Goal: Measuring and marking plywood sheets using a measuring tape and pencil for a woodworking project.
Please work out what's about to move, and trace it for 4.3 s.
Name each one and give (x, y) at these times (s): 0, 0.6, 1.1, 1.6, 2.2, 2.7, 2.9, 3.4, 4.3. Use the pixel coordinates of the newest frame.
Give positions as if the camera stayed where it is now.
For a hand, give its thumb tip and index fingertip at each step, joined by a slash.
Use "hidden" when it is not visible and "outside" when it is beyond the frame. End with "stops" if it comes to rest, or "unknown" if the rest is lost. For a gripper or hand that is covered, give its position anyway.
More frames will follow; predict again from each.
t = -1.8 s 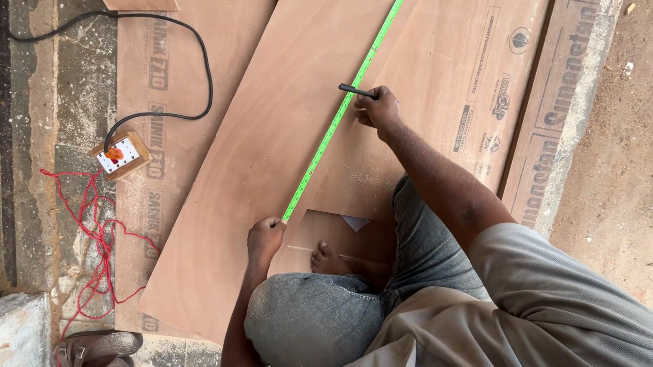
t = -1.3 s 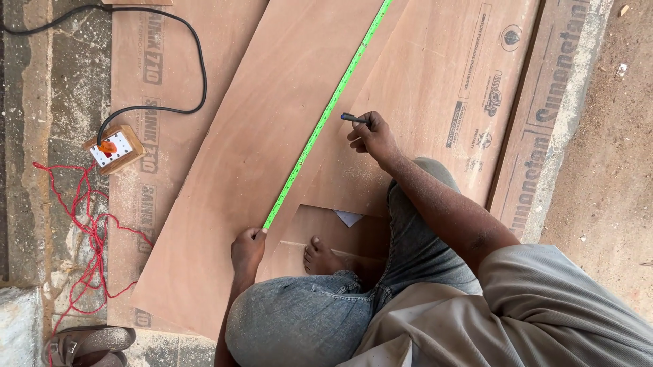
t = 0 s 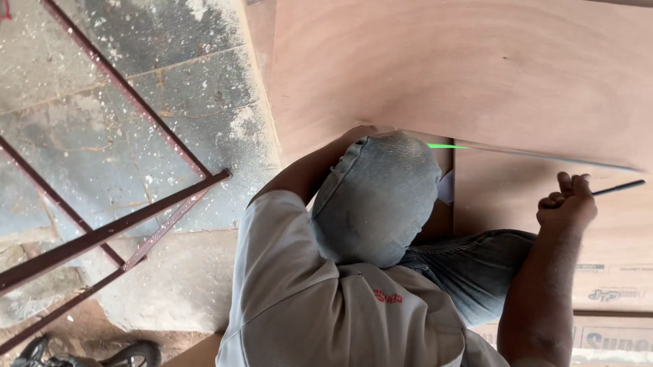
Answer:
long plywood plank: (480, 76) (477, 65) (461, 105) (433, 89) (481, 75) stops
blue tape measure with green blade: (433, 146) (359, 139) (275, 130) (335, 127) (325, 102) (343, 108) (328, 114) (372, 108) (381, 103)
black pen with blue end: (610, 190) (592, 171) (594, 192) (530, 172) (622, 198) (624, 166) outside (598, 188) (549, 169)
left hand: (349, 141)/(348, 147) (356, 111)/(358, 116) (270, 108)/(274, 117) (345, 136)/(336, 113) (310, 99)/(312, 93) (330, 104)/(326, 101) (311, 107)/(307, 104) (379, 111)/(374, 108) (389, 109)/(383, 106)
right hand: (586, 179)/(574, 175) (563, 164)/(555, 166) (564, 187)/(560, 193) (532, 162)/(502, 164) (594, 186)/(634, 177) (627, 160)/(623, 162) outside (597, 174)/(599, 182) (537, 159)/(552, 163)

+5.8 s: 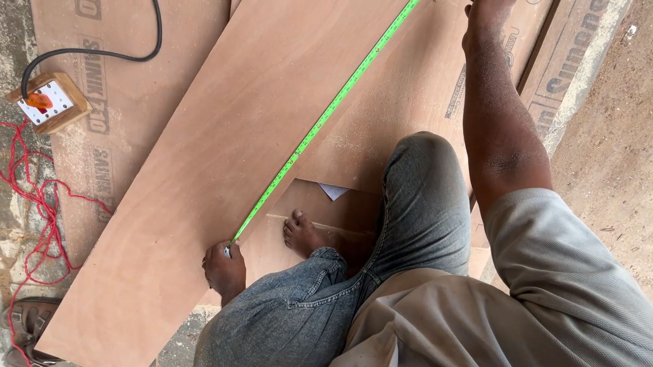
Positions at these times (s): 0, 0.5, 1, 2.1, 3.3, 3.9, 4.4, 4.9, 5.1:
blue tape measure with green blade: (229, 250) hidden hidden (237, 248) (249, 237) (249, 235) (255, 235) (249, 231) (246, 235)
black pen with blue end: hidden hidden hidden outside (364, 114) (357, 113) (364, 110) (358, 125) (348, 148)

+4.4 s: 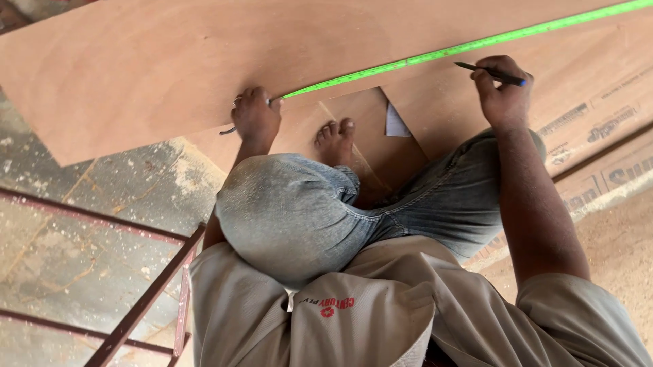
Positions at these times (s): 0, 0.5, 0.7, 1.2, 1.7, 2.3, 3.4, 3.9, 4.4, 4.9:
long plywood plank: (316, 39) (316, 39) (316, 39) (316, 39) (334, 30) (367, 18) (355, 14) stops
blue tape measure with green blade: (271, 102) (269, 94) (265, 95) (287, 102) (242, 140) (263, 138) (258, 108) (257, 96) (258, 94) (257, 102)
black pen with blue end: (492, 73) (476, 82) (454, 94) (415, 125) (381, 109) (441, 83) (586, 15) (503, 49) (448, 83) (462, 84)
left hand: (280, 103)/(266, 101) (277, 94)/(263, 94) (272, 96)/(262, 95) (292, 100)/(286, 107) (246, 116)/(243, 125) (257, 123)/(261, 121) (264, 111)/(260, 105) (262, 96)/(258, 99) (265, 92)/(261, 94) (261, 102)/(256, 102)
right hand: (481, 71)/(479, 65) (459, 82)/(461, 80) (434, 94)/(438, 92) (398, 132)/(403, 126) (370, 96)/(364, 104) (434, 65)/(428, 72) (554, 29)/(554, 23) (487, 47)/(480, 54) (430, 86)/(431, 95) (462, 64)/(438, 84)

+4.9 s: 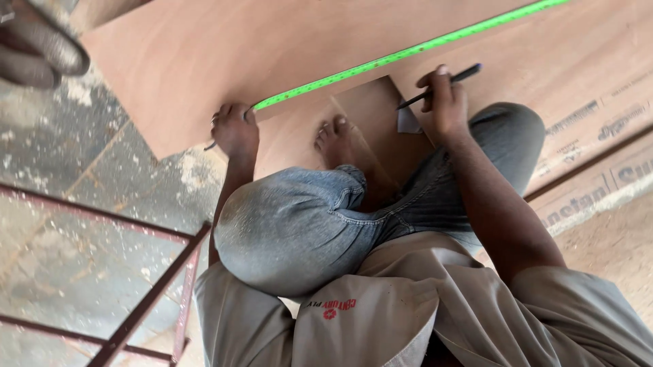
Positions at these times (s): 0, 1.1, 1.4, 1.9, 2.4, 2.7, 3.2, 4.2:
blue tape measure with green blade: (248, 111) (242, 112) (243, 112) (200, 117) (167, 129) (180, 125) (186, 124) (188, 122)
black pen with blue end: (441, 87) (400, 78) (399, 54) (404, 52) (401, 49) (397, 50) (396, 58) (396, 63)
left hand: (251, 111)/(247, 111) (248, 111)/(241, 114) (249, 109)/(243, 112) (209, 111)/(204, 116) (174, 125)/(167, 130) (191, 121)/(179, 131) (194, 121)/(181, 130) (198, 119)/(183, 127)
right hand: (438, 68)/(418, 87) (388, 76)/(389, 70) (388, 67)/(388, 45) (392, 71)/(398, 43) (390, 71)/(397, 40) (386, 74)/(393, 42) (386, 84)/(391, 53) (386, 93)/(390, 61)

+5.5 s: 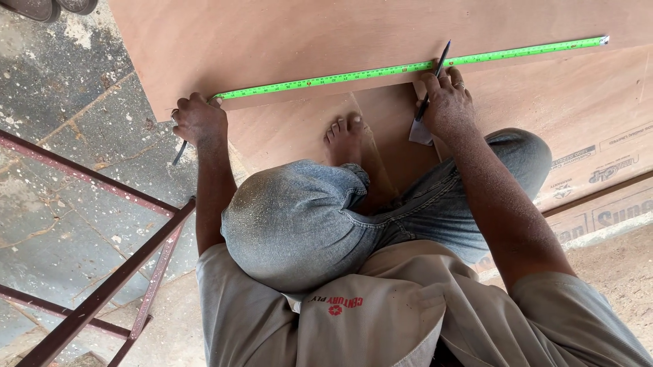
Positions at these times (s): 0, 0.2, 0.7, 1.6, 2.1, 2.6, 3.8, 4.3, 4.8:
long plywood plank: (383, 33) (383, 33) (383, 33) (383, 33) (383, 33) (383, 33) (392, 43) (367, 46) (406, 8)
blue tape measure with green blade: (212, 100) (212, 100) (214, 102) (252, 102) (221, 92) (247, 104) hidden hidden hidden
black pen with blue end: (434, 80) (433, 82) (412, 105) (575, 38) outside (578, 56) (536, 87) (650, 87) (409, 94)
left hand: (217, 103)/(201, 105) (218, 103)/(201, 106) (219, 103)/(201, 106) (235, 102)/(221, 105) (228, 93)/(217, 101) (252, 109)/(251, 102) (193, 113)/(155, 111) (182, 138)/(150, 141) (190, 115)/(169, 113)
right hand: (421, 104)/(429, 77) (419, 104)/(428, 76) (405, 127)/(405, 103) (535, 59)/(578, 25) outside (550, 67)/(572, 53) (508, 98)/(530, 79) (634, 72)/(645, 70) (400, 120)/(407, 97)

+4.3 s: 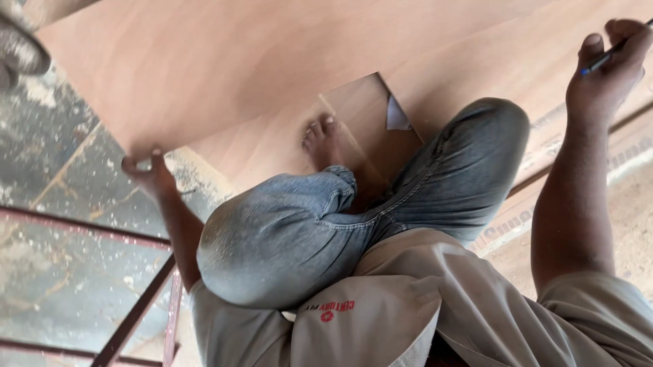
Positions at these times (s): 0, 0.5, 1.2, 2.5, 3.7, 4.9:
long plywood plank: (337, 36) outside outside outside outside outside
black pen with blue end: (614, 49) (380, 79) outside outside (395, 47) (345, 61)
left hand: (157, 148)/(124, 154) (162, 123)/(139, 123) (149, 99)/(129, 102) (147, 98)/(126, 100) (162, 102)/(140, 102) (155, 103)/(118, 99)
right hand: (598, 36)/(608, 32) (375, 106)/(379, 83) outside outside (378, 84)/(384, 43) (354, 84)/(348, 76)

